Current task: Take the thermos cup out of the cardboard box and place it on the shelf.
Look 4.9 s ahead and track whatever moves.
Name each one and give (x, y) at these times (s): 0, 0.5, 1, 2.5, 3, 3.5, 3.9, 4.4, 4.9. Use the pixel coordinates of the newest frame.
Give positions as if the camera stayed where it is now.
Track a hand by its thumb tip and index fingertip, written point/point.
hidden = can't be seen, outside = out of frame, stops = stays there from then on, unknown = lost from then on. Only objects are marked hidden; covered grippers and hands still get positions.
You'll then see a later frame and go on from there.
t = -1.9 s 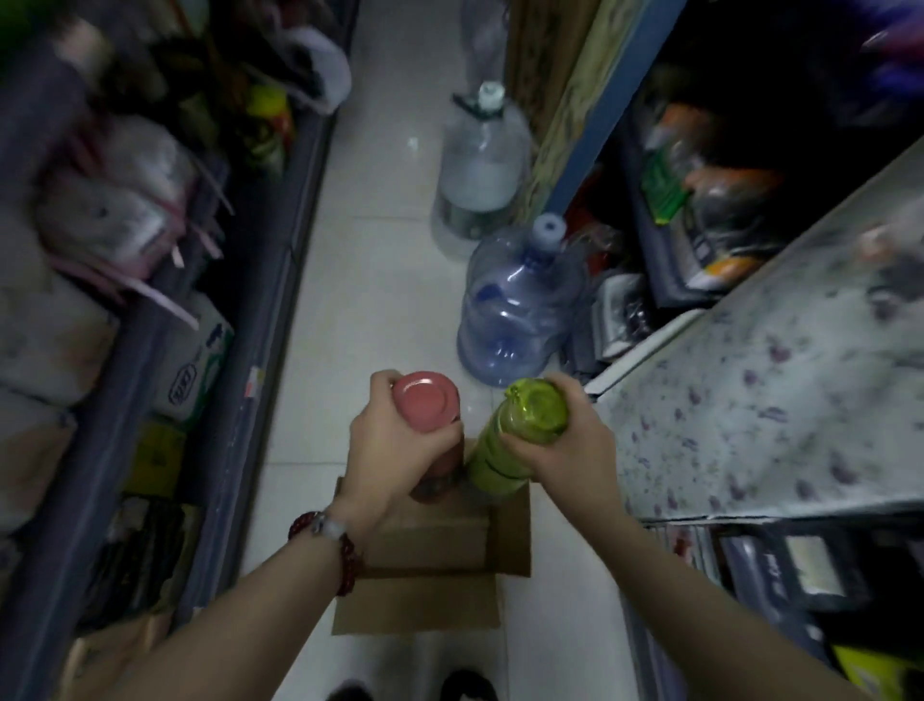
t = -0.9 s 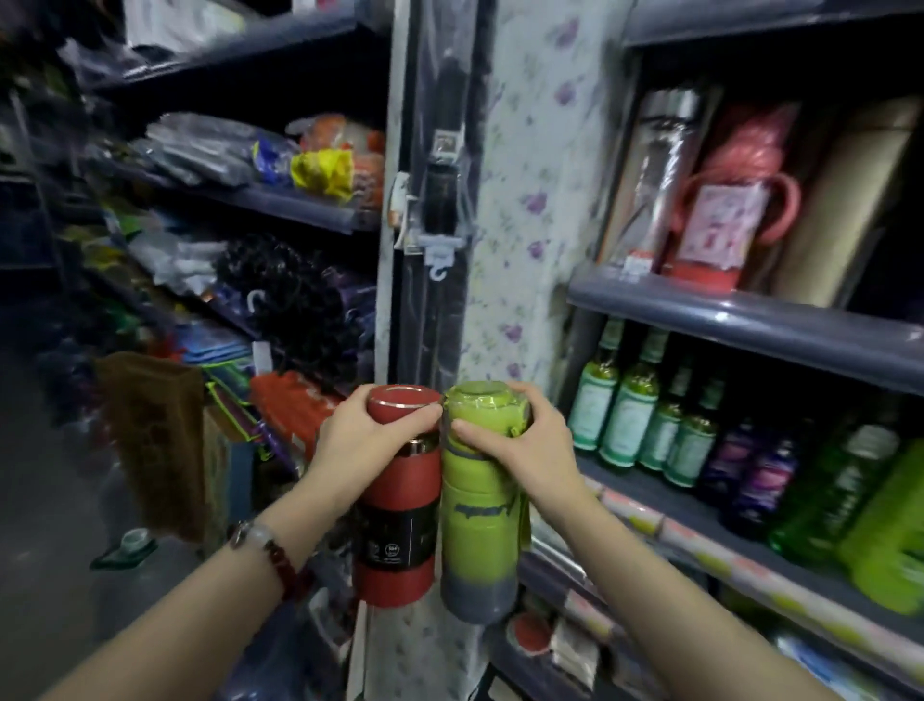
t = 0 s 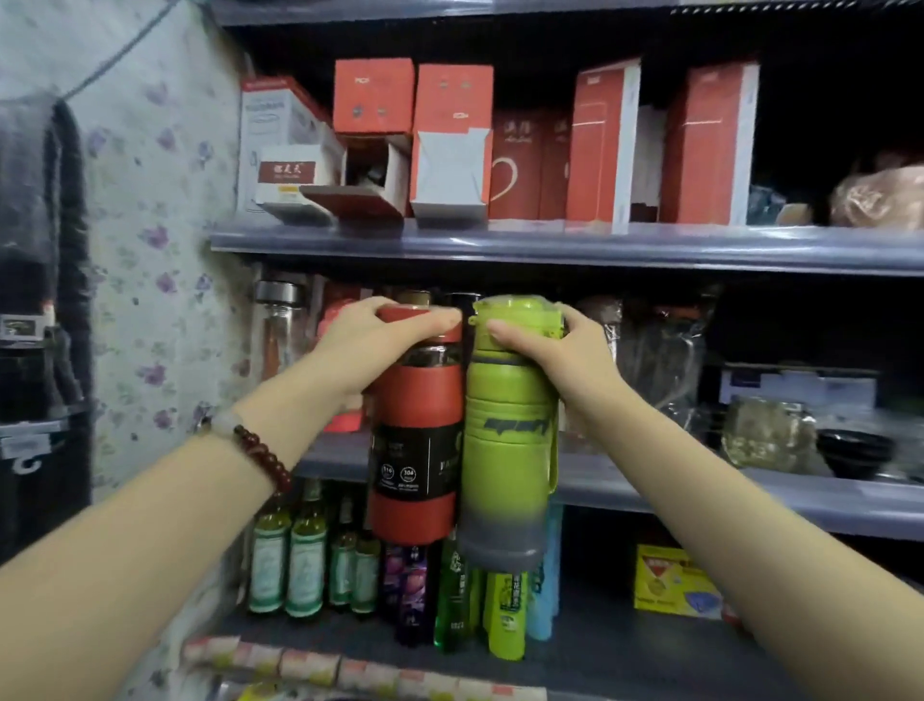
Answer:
red thermos with black label: (416, 426) (507, 345) (510, 360) (516, 373) (521, 365) (539, 376) stops
green sport bottle: (510, 431) (584, 350) (579, 360) (577, 371) (578, 371) (599, 373) (600, 373) (604, 372) (616, 375)
left hand: (458, 316)/(436, 316) (552, 287)/(511, 260) (547, 317)/(504, 286) (539, 334)/(508, 311) (548, 375)/(487, 315) (545, 380)/(515, 334) (562, 412)/(508, 349) (564, 419)/(513, 379) (564, 418)/(516, 392)
right hand: (485, 335)/(506, 321) (561, 282)/(610, 251) (560, 305)/(608, 274) (569, 350)/(616, 321) (553, 396)/(592, 368) (580, 402)/(608, 373) (578, 395)/(617, 374) (579, 401)/(611, 380) (592, 400)/(624, 378)

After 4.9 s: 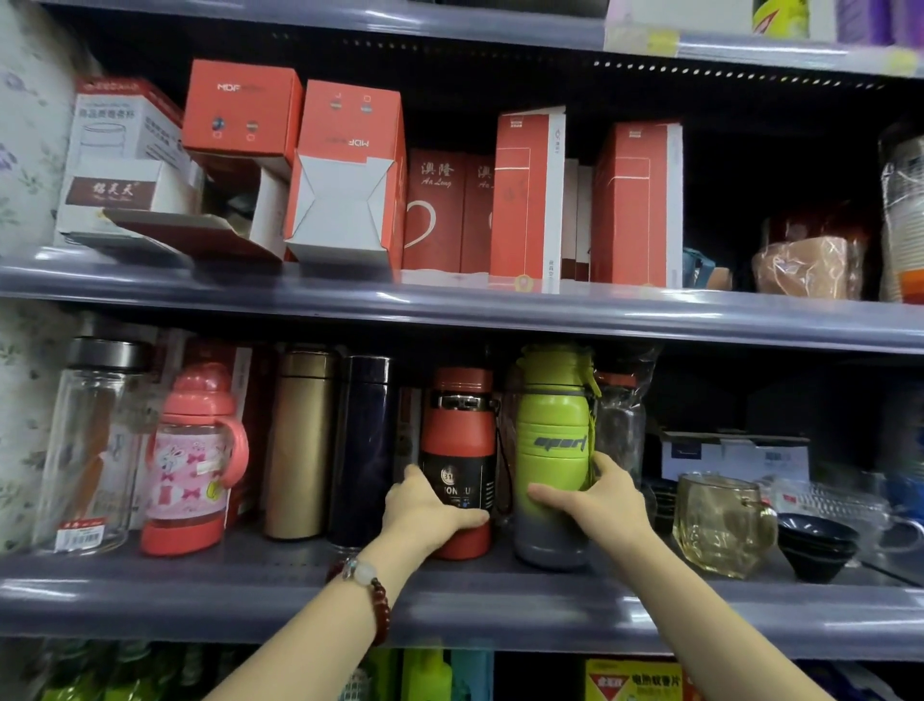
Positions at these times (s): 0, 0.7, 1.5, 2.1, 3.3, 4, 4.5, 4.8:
red thermos with black label: (459, 463) (484, 460) stops
green sport bottle: (553, 457) (575, 455) stops
gold thermos: (300, 442) (300, 442) (300, 442) (300, 442) (321, 445) stops
dark navy thermos: (364, 449) (364, 449) (364, 449) (364, 449) (381, 452) stops
left hand: (493, 515)/(435, 477) (514, 513)/(466, 475) (522, 518)/(476, 478) (336, 440)/(328, 433) (349, 494)/(297, 452) (327, 471)/(302, 447) (332, 493)/(305, 443) (330, 496)/(308, 444)
right hand: (527, 491)/(562, 460) (550, 493)/(574, 459) (556, 501)/(566, 465) (432, 462)/(473, 405) (341, 488)/(391, 461) (359, 493)/(385, 471) (362, 506)/(386, 475) (353, 509)/(391, 472)

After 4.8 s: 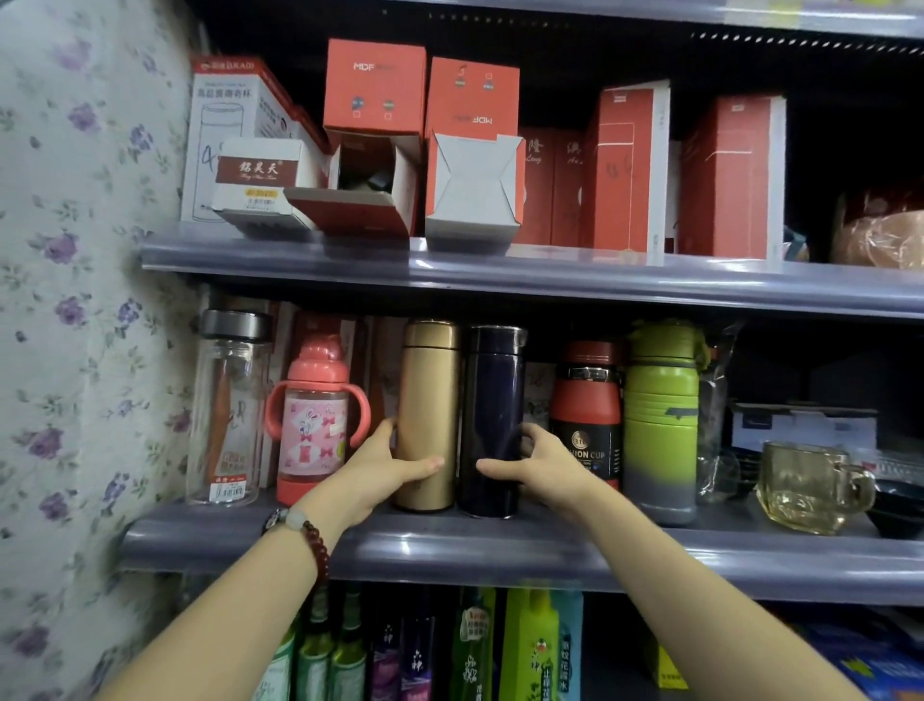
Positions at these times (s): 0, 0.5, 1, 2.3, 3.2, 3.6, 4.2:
gold thermos: (427, 415) (428, 416) (439, 418) (456, 417) stops
dark navy thermos: (492, 421) (493, 420) (504, 422) (518, 421) stops
clear glass bottle with steel lid: (228, 408) (228, 408) (228, 408) (228, 408) (228, 408) (241, 408) (268, 415)
pink child's bottle with handles: (315, 423) (315, 423) (315, 423) (315, 423) (315, 423) (323, 425) (354, 426)
left hand: (448, 458)/(411, 412) (447, 461)/(410, 413) (456, 464)/(412, 411) (480, 459)/(422, 412) (236, 428)/(158, 393) (264, 440)/(210, 397) (291, 450)/(245, 391)
right hand: (472, 470)/(491, 438) (469, 479)/(508, 440) (474, 477)/(512, 446) (494, 468)/(533, 448) (300, 428)/(373, 394) (299, 438)/(358, 401) (331, 443)/(385, 398)

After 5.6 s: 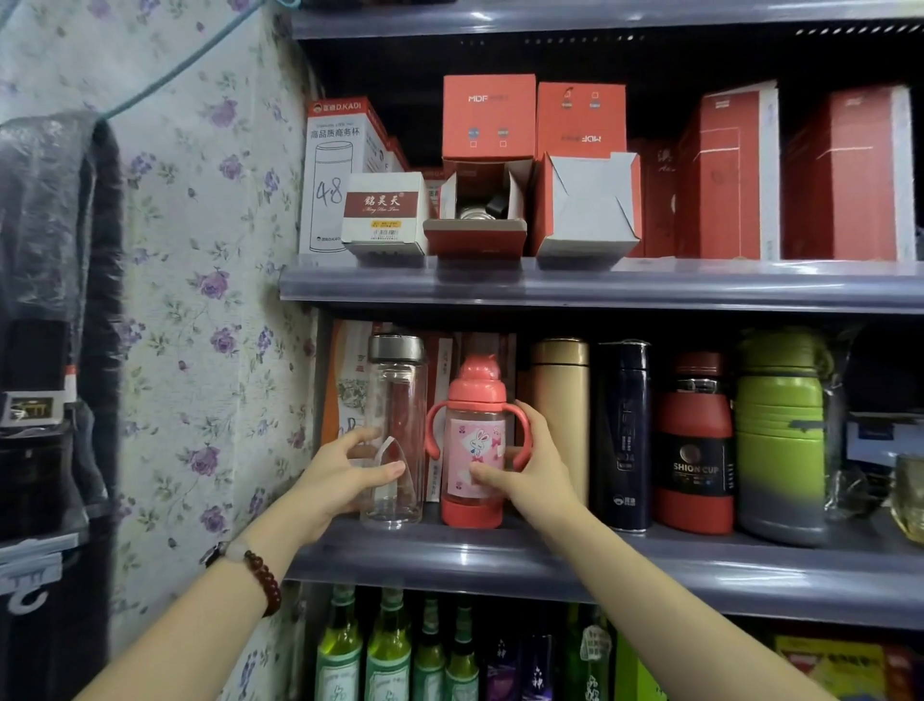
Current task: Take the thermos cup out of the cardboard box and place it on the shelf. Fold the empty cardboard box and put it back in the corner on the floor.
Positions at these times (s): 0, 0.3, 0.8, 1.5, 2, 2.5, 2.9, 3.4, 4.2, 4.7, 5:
left hand: (408, 466)/(389, 426) (397, 461)/(373, 418) (397, 463)/(374, 417) (397, 465)/(368, 416) (395, 458)/(350, 428) (344, 491)/(333, 476) outside unknown
right hand: (466, 475)/(496, 407) (508, 426)/(501, 411) (464, 482)/(497, 413) (465, 481)/(497, 414) (468, 476)/(521, 404) (476, 488)/(486, 467) outside unknown

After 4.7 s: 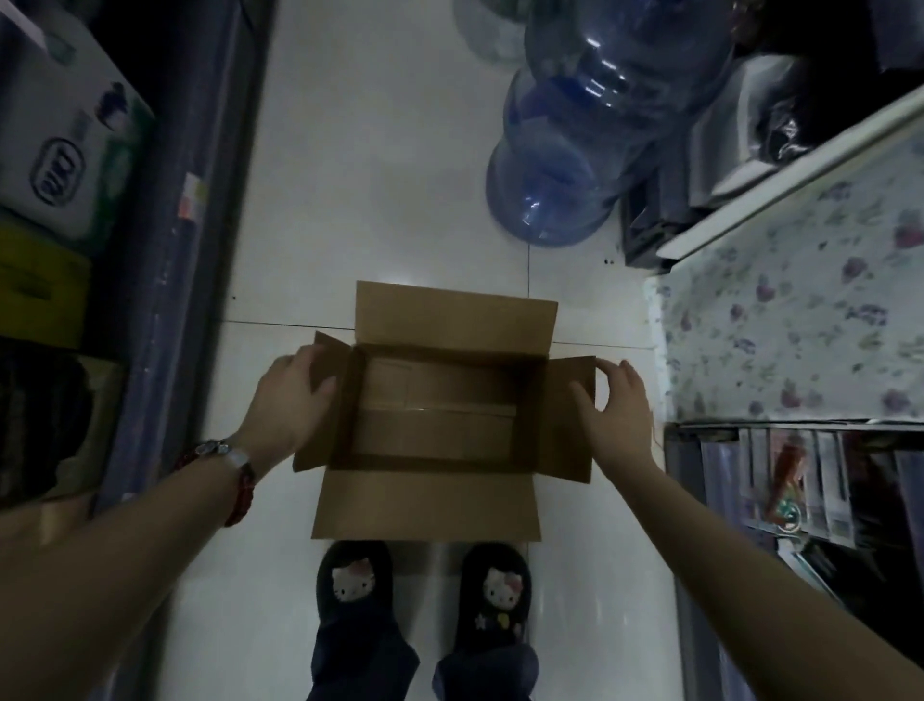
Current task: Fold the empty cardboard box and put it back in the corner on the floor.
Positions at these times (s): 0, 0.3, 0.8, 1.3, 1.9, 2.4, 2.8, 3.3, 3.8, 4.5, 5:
small brown cardboard box: (440, 413) (451, 413) (444, 413) (445, 408) (442, 408) (437, 429) (431, 407) (444, 389) (446, 391) (450, 354) (456, 344)
left hand: (334, 375)/(324, 348) (386, 378)/(385, 355) (408, 389)/(405, 376) (393, 398)/(394, 348) (399, 410)/(393, 351) (373, 412)/(383, 389) (376, 401)/(360, 354) (394, 378)/(374, 338) (389, 376)/(377, 343) (398, 371)/(381, 341) (387, 350)/(384, 325)
right hand: (575, 382)/(596, 359) (537, 401)/(565, 367) (473, 407)/(484, 378) (489, 378)/(518, 287) (500, 377)/(528, 304) (486, 425)/(505, 376) (472, 407)/(498, 353) (459, 392)/(488, 342) (450, 476)/(463, 436) (470, 345)/(517, 306) (490, 333)/(531, 300)

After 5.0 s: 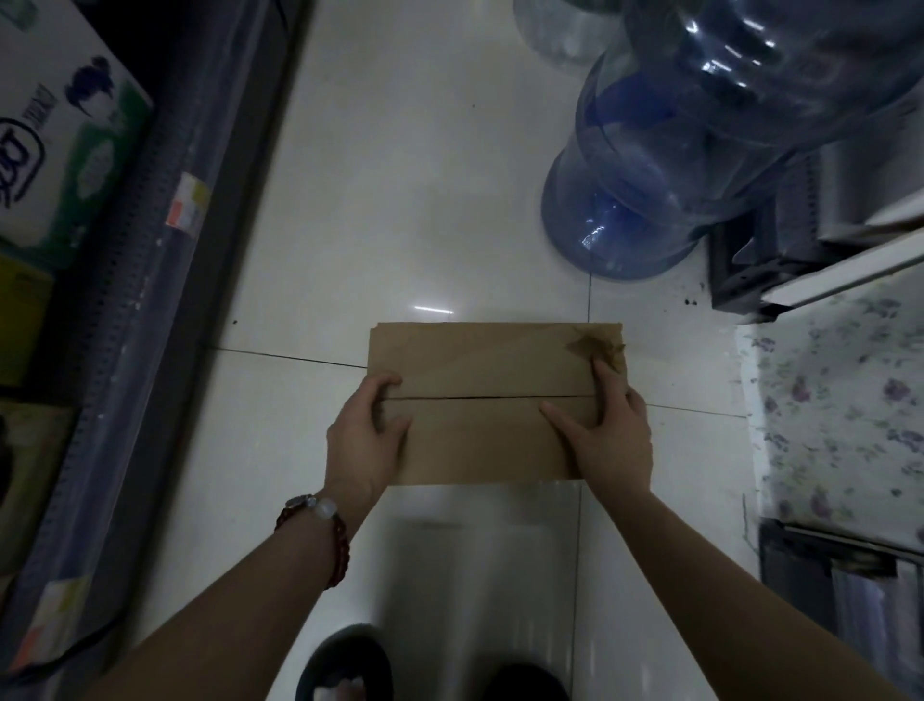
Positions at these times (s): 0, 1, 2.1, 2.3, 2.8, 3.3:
small brown cardboard box: (495, 402) hidden hidden outside outside outside

